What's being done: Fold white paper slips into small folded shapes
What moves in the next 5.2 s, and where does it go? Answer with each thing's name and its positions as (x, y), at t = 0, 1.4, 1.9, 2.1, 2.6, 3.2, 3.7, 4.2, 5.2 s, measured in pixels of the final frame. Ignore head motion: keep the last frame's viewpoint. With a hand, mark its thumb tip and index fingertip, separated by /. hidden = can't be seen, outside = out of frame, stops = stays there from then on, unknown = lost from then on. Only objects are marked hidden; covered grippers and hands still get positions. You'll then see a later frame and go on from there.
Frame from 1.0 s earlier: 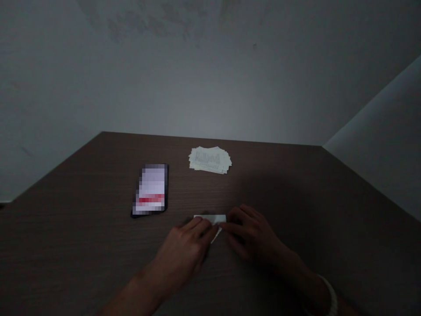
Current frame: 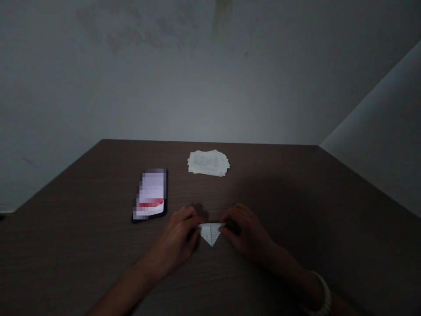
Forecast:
left hand: (197, 229)/(208, 226) (199, 237)/(204, 238) (197, 236)/(193, 247) (196, 237)/(191, 247) (199, 234)/(195, 239) (199, 235)/(201, 236) (201, 234)/(204, 241) (204, 233)/(209, 229) (201, 229)/(205, 236)
right hand: (224, 228)/(222, 225) (218, 232)/(219, 233) (220, 233)/(211, 232) (225, 232)/(212, 230) (230, 230)/(223, 227) (222, 234)/(223, 231) (227, 236)/(218, 234) (225, 239)/(214, 234) (222, 240)/(207, 231)

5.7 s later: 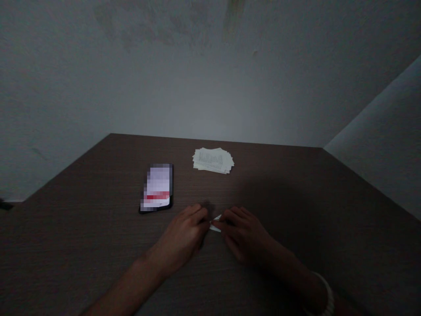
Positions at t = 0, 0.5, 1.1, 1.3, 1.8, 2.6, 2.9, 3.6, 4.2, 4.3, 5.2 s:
folded white paper slip: (215, 225) (215, 224) (214, 226) (214, 225) (212, 235) (212, 234) (214, 230) stops
left hand: (206, 228)/(208, 236) (202, 240)/(207, 243) (202, 238)/(203, 243) (202, 238)/(205, 242) (202, 234)/(206, 225) (210, 250)/(214, 234) (207, 246)/(208, 248) (205, 234)/(206, 241) (204, 231)/(206, 240) (203, 230)/(206, 238) (201, 231)/(204, 231)
right hand: (225, 235)/(212, 227) (224, 234)/(212, 226) (225, 235)/(212, 225) (225, 234)/(212, 224) (225, 243)/(212, 233) (225, 244)/(216, 237) (225, 238)/(218, 236) (220, 238)/(216, 239) (223, 244)/(211, 244) (223, 244)/(209, 244) (222, 244)/(207, 242)

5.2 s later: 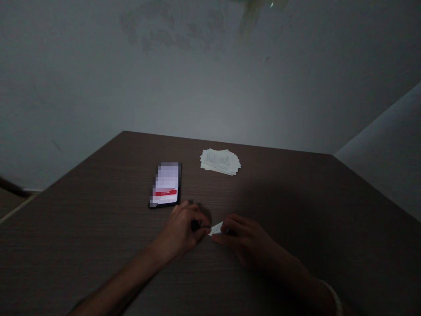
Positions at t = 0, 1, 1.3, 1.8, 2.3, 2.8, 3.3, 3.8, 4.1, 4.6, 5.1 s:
folded white paper slip: (216, 229) (219, 232) (218, 231) (219, 220) (219, 218) (217, 217) (216, 223) (217, 224) (216, 227) (218, 231) (219, 230)
left hand: (206, 229)/(209, 230) (204, 230)/(209, 233) (207, 228)/(209, 228) (206, 217)/(207, 224) (208, 218)/(209, 221) (208, 217)/(209, 218) (208, 219)/(212, 219) (211, 218)/(215, 214) (213, 218)/(218, 219) (215, 225)/(223, 223) (215, 233)/(224, 232)
right hand: (227, 243)/(212, 240) (231, 225)/(228, 223) (231, 225)/(231, 226) (235, 218)/(231, 222) (232, 220)/(229, 221) (228, 223)/(227, 222) (226, 228)/(220, 215) (225, 229)/(220, 221) (224, 230)/(219, 225) (225, 228)/(222, 228) (228, 230)/(223, 228)

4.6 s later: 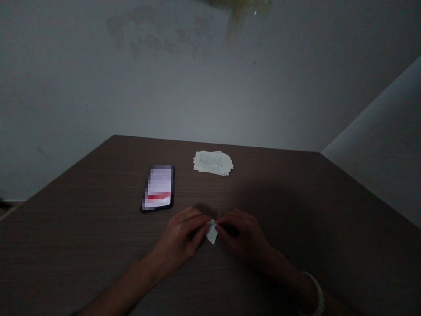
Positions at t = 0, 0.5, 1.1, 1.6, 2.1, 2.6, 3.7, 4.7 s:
folded white paper slip: (212, 232) (213, 231) (214, 234) (213, 231) (216, 223) (216, 230) (211, 239) (210, 236)
left hand: (208, 226)/(216, 224) (208, 234)/(218, 232) (212, 249)/(216, 244) (205, 242)/(214, 216) (209, 227)/(213, 229) (210, 230)/(213, 237) (207, 230)/(203, 236) (203, 238)/(207, 228)
right hand: (219, 228)/(216, 228) (222, 230)/(217, 229) (220, 229)/(218, 225) (221, 229)/(224, 226) (221, 227)/(221, 220) (221, 227)/(221, 227) (219, 232)/(221, 240) (216, 242)/(218, 233)

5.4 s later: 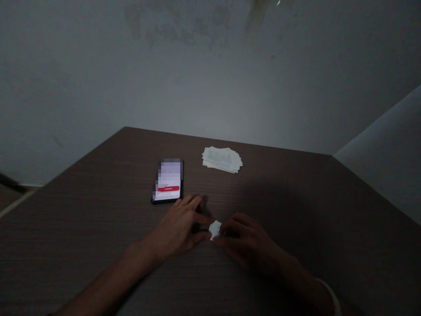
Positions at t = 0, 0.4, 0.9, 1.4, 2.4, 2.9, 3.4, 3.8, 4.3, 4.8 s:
left hand: (208, 235)/(216, 225) (208, 234)/(217, 225) (206, 232)/(216, 224) (204, 232)/(215, 223) (210, 238)/(215, 223) (210, 234)/(216, 223) (209, 231)/(216, 224) (208, 233)/(213, 229) (210, 233)/(216, 235) (209, 235)/(219, 239)
right hand: (224, 246)/(214, 244) (228, 251)/(214, 247) (234, 248)/(222, 241) (234, 247)/(224, 243) (231, 244)/(219, 234) (227, 231)/(226, 230) (222, 233)/(222, 227) (223, 233)/(225, 231) (227, 232)/(226, 232) (233, 233)/(225, 236)

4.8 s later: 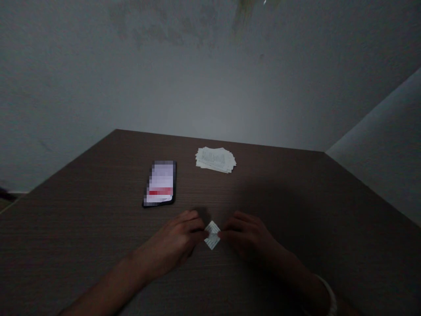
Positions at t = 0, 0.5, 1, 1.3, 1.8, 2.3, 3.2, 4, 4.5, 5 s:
left hand: (202, 237)/(212, 241) (201, 246)/(209, 243) (204, 247)/(208, 253) (208, 240)/(208, 245) (202, 245)/(208, 251) (198, 246)/(210, 248) (201, 246)/(209, 250) (206, 250)/(215, 247) (201, 245)/(204, 254) (202, 245)/(203, 252)
right hand: (226, 234)/(219, 238) (226, 240)/(219, 239) (220, 242)/(221, 243) (216, 237)/(219, 237) (217, 238)/(212, 240) (229, 245)/(215, 243) (227, 248)/(216, 243) (219, 238)/(222, 242) (219, 241)/(225, 242) (216, 245)/(221, 238)

